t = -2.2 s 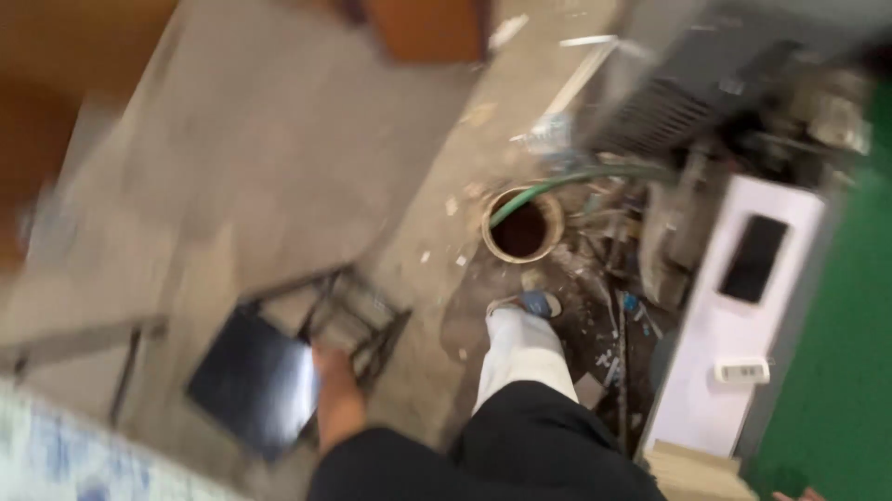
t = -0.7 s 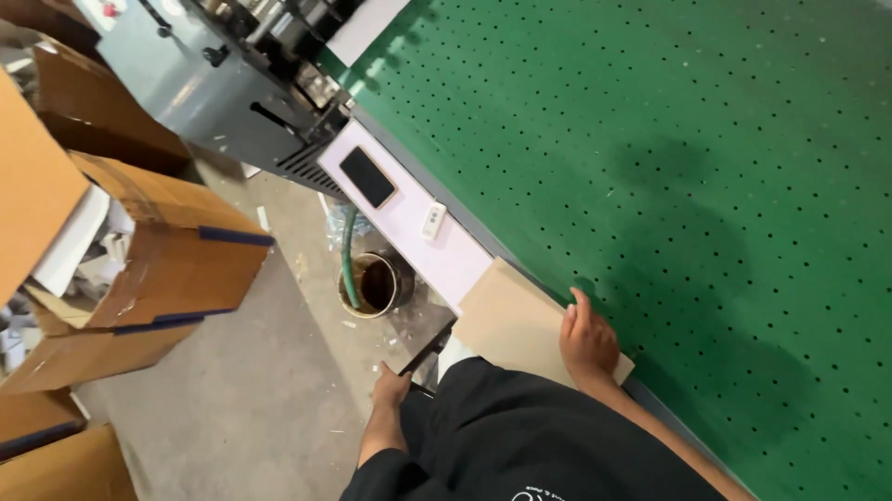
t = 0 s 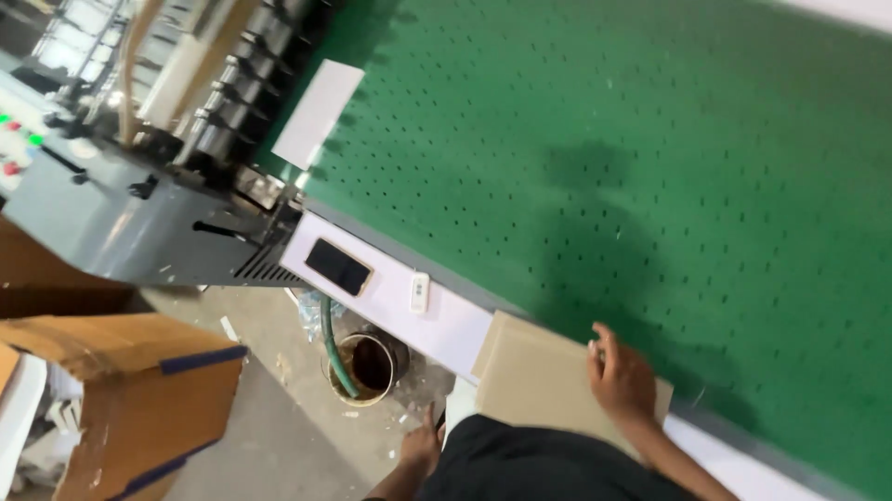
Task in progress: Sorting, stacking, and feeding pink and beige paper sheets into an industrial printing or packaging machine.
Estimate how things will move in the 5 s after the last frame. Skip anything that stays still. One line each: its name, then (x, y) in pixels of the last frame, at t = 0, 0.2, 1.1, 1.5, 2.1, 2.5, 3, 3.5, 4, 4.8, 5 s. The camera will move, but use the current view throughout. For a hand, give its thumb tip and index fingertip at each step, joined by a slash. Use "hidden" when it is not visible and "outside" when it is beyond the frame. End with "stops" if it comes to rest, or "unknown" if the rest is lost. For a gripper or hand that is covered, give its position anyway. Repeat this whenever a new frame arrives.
left hand: (447, 425)/(426, 403) (441, 422)/(439, 396) outside/(651, 464) (651, 445)/(651, 415) (567, 282)/(555, 257) (551, 304)/(545, 279) (551, 290)/(537, 266) (557, 279)/(548, 260) (553, 281)/(543, 263) (558, 279)/(548, 260) (563, 282)/(557, 264)
right hand: (596, 345)/(600, 326) (619, 321)/(628, 304) outside/(696, 495) outside/(735, 481) (765, 385)/(806, 373) (721, 376)/(775, 372) (767, 384)/(795, 370) (757, 405)/(779, 393) (749, 404)/(775, 394) (751, 399)/(766, 390) (759, 398)/(768, 389)

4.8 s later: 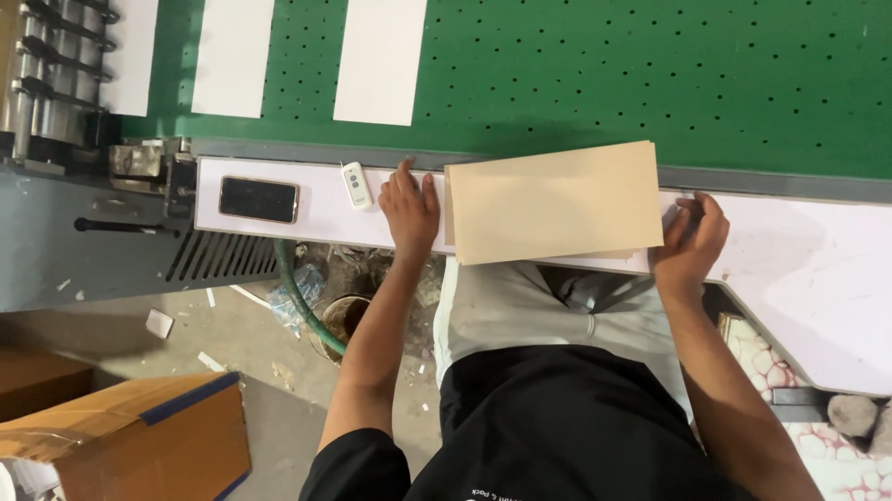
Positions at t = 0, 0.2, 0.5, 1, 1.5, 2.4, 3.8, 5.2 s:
stack of beige sheets: (553, 203) (553, 203) (553, 203) (553, 203) (553, 203) (587, 207) (597, 220) (582, 197)
pink sheet with white back: (381, 58) (381, 58) (381, 58) (381, 58) (381, 58) (381, 58) (381, 58) (640, 98)
left hand: (428, 177)/(412, 160) (432, 178)/(420, 160) (437, 185)/(428, 163) (454, 176)/(437, 150) (487, 146)/(439, 112) (483, 184)/(435, 181) (523, 204)/(457, 170) (550, 157)/(533, 125)
right hand: (686, 212)/(698, 195) (691, 208)/(698, 192) (687, 211)/(706, 188) (685, 198)/(710, 171) (718, 161)/(741, 140) (659, 185)/(685, 156) (661, 210)/(718, 185) (690, 93)/(725, 103)

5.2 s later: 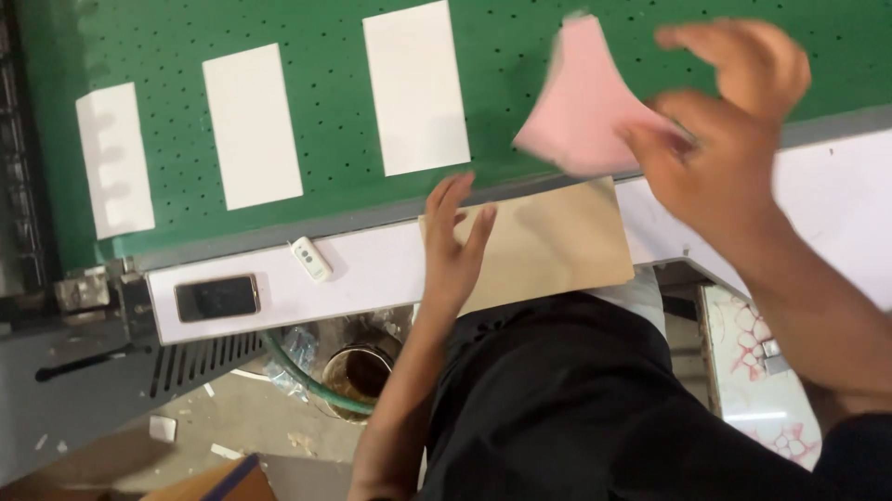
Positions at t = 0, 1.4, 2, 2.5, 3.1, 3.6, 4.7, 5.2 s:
pink sheet with white back: (585, 104) (522, 225) (522, 236) (655, 216) (757, 227) stops
pink sheet with white back: (417, 88) (417, 88) (417, 88) (417, 88) (640, 107) (588, 344) (532, 241) (523, 240)
left hand: (492, 211)/(468, 175) (423, 244)/(407, 238) (478, 253)/(449, 211) (477, 271)/(428, 244) (484, 262)/(459, 222) (508, 226)/(500, 197) (433, 255)/(415, 251) (431, 254)/(412, 247)
right hand: (622, 131)/(663, 137) (598, 233)/(618, 236) (532, 232)/(593, 182) (774, 240)/(878, 233) (613, 141)/(639, 92) (672, 353)/(674, 323) (591, 227)/(607, 223) (585, 227)/(598, 222)

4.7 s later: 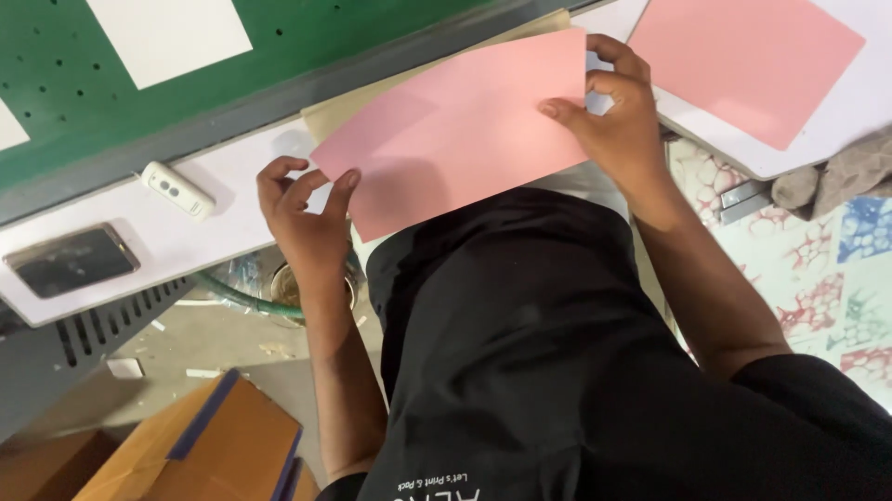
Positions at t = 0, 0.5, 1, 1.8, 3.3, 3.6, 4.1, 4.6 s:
pink sheet with white back: (457, 132) (451, 134) (466, 137) (706, 72) (777, 65) stops
pink sheet with white back: outside outside outside outside (500, 129) (487, 120) (486, 119) (477, 133)
left hand: (360, 177)/(338, 176) (358, 177)/(333, 171) (414, 177)/(380, 128) (405, 185)/(350, 157) (390, 205)/(372, 196) (383, 200)/(368, 188) (382, 204)/(343, 173) (434, 190)/(371, 147)
right hand: (541, 110)/(559, 103) (534, 112)/(549, 103) (463, 148)/(522, 60) (719, 35)/outside (584, 111)/(603, 88) (570, 110)/(595, 95) (542, 125)/(614, 66) (520, 131)/(606, 46)

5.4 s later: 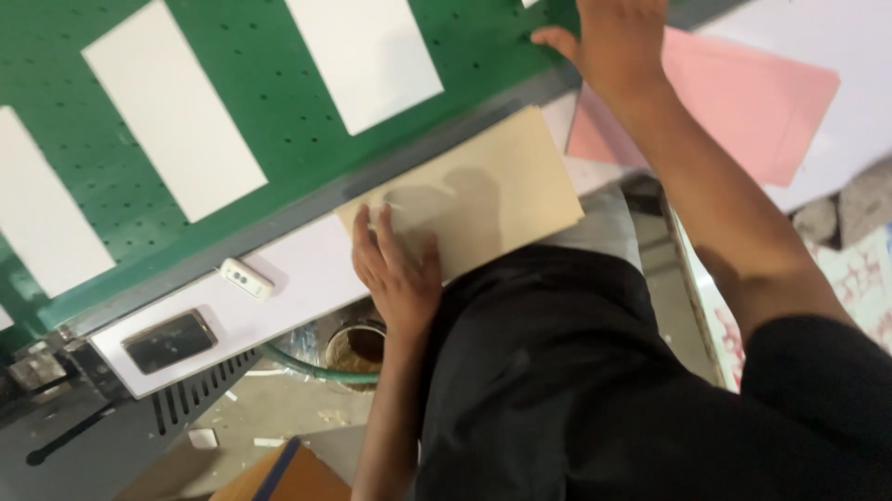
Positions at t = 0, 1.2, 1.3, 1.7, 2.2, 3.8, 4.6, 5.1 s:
pink sheet with white back: (531, 3) (479, 194) (475, 192) (468, 196) (464, 194) (690, 132) stops
pink sheet with white back: (365, 56) hidden hidden hidden hidden hidden (444, 211) (457, 208)
left hand: (424, 239)/(381, 209) (405, 248)/(390, 242) (398, 253)/(382, 246) (386, 259)/(372, 249) (389, 260)/(368, 248) (431, 223)/(390, 185) (376, 220)/(365, 216) (392, 226)/(372, 220)
right hand: (539, 44)/(579, 3) (576, 151)/(587, 135) (560, 168)/(579, 137) (547, 183)/(561, 148) (542, 171)/(565, 141) unknown

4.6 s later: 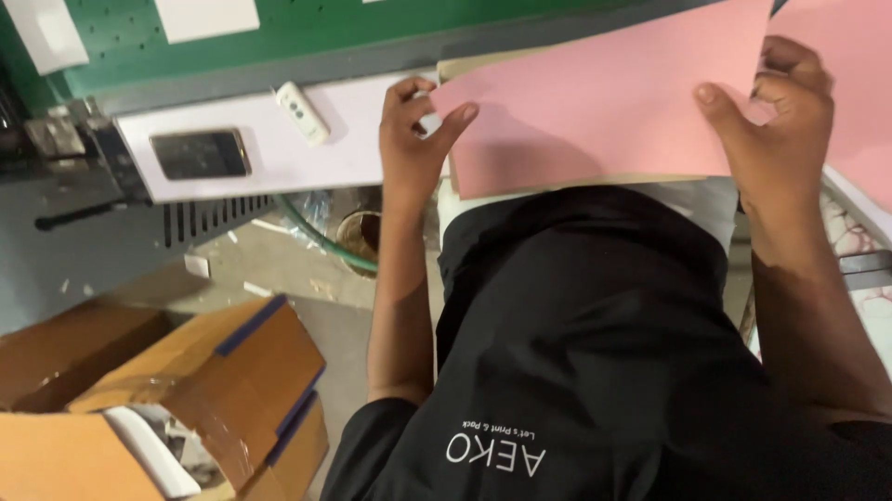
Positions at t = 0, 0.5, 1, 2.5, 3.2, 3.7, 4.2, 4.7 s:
pink sheet with white back: (592, 111) (601, 116) (618, 122) outside stops
pink sheet with white back: hidden hidden hidden hidden (632, 118) (626, 119) (577, 114) (566, 120)
left hand: (472, 112)/(460, 103) (484, 126)/(465, 111) (482, 130)/(452, 97) (531, 153)/(503, 102) (500, 161)/(488, 162) (497, 167)/(481, 160) (485, 168)/(469, 159) (535, 166)/(509, 107)
right hand: (698, 96)/(709, 91) (686, 113)/(702, 103) (669, 131)/(708, 114) unknown

